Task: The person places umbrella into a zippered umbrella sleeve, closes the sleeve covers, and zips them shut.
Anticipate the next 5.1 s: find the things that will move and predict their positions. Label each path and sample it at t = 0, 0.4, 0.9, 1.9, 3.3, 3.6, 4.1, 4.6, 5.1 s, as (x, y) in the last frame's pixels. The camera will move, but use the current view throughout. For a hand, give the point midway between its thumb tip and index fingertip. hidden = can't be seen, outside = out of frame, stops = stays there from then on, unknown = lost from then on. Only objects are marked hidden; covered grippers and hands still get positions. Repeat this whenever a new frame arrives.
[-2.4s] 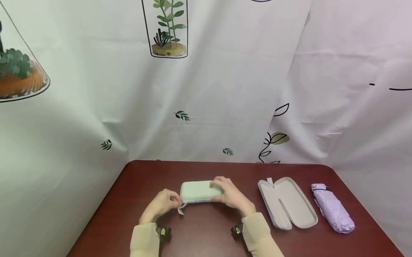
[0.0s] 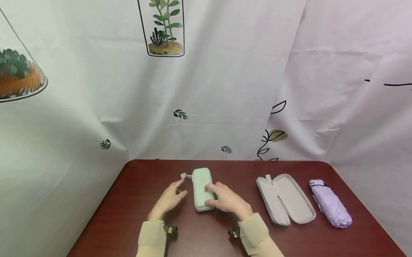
folded lilac umbrella: (331, 204) (331, 204) (331, 204) (331, 204) hidden (328, 205) (328, 203) (329, 202) (315, 192)
left hand: (181, 188) (180, 187) (198, 176) (248, 191) (263, 202) stops
right hand: (202, 200) (207, 196) (234, 183) (318, 187) unknown

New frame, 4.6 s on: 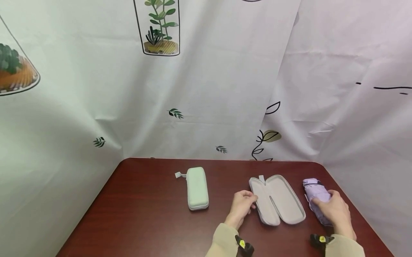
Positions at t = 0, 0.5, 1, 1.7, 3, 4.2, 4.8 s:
purple zippered umbrella case with grey lining: (277, 200) (276, 199) (274, 200) (273, 200) (275, 200) (278, 199) (286, 195)
folded lilac umbrella: (320, 201) (306, 191) (288, 192) (284, 199) (291, 205) stops
left hand: (255, 200) (255, 199) (255, 198) (256, 198) (255, 198) (267, 191) (279, 193)
right hand: (323, 196) (308, 186) (288, 188) (283, 194) (292, 195) (295, 198) (296, 197)

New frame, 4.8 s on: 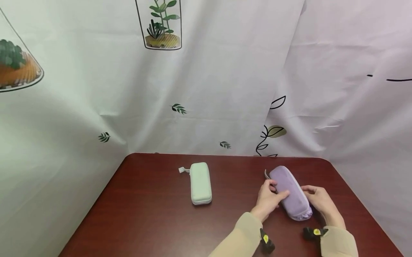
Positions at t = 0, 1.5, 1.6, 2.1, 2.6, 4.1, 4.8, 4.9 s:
purple zippered umbrella case with grey lining: (290, 192) (292, 196) (293, 195) (292, 196) (292, 196) (291, 200) stops
left hand: (283, 190) (290, 193) (290, 193) (289, 193) (277, 190) (282, 220) (284, 226) (282, 225)
right hand: (301, 194) (295, 183) (293, 183) (283, 190) (283, 190) (282, 191) (288, 192) (290, 192)

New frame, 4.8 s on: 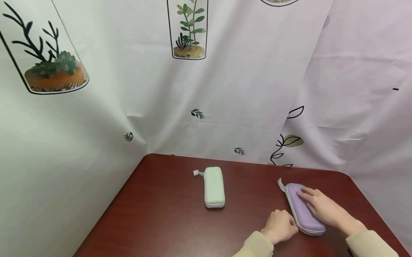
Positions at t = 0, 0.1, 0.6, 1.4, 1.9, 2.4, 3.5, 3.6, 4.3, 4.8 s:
purple zippered umbrella case with grey lining: (305, 209) (305, 209) (304, 209) (303, 209) (298, 206) (291, 202) (286, 199) (286, 198) (285, 199) (281, 199)
left hand: (297, 234) (296, 233) (292, 230) (288, 225) (277, 216) (269, 213) (267, 213) (268, 213) (268, 212) (264, 210)
right hand: (302, 200) (305, 201) (308, 207) (305, 215) (299, 213) (292, 209) (284, 205) (284, 205) (293, 210) (288, 210)

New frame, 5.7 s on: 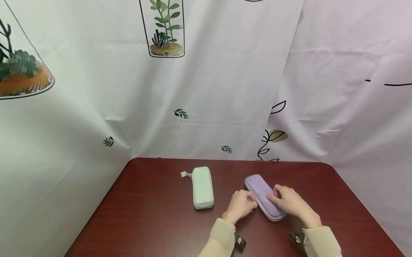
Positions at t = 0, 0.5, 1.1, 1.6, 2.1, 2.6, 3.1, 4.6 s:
purple zippered umbrella case with grey lining: (265, 197) (265, 197) (264, 197) (264, 197) (260, 198) (258, 192) (256, 188) (255, 188)
left hand: (254, 207) (251, 205) (251, 205) (248, 204) (239, 204) (236, 203) (236, 201) (231, 187)
right hand: (271, 200) (269, 193) (265, 192) (264, 198) (261, 202) (258, 194) (254, 191) (255, 191)

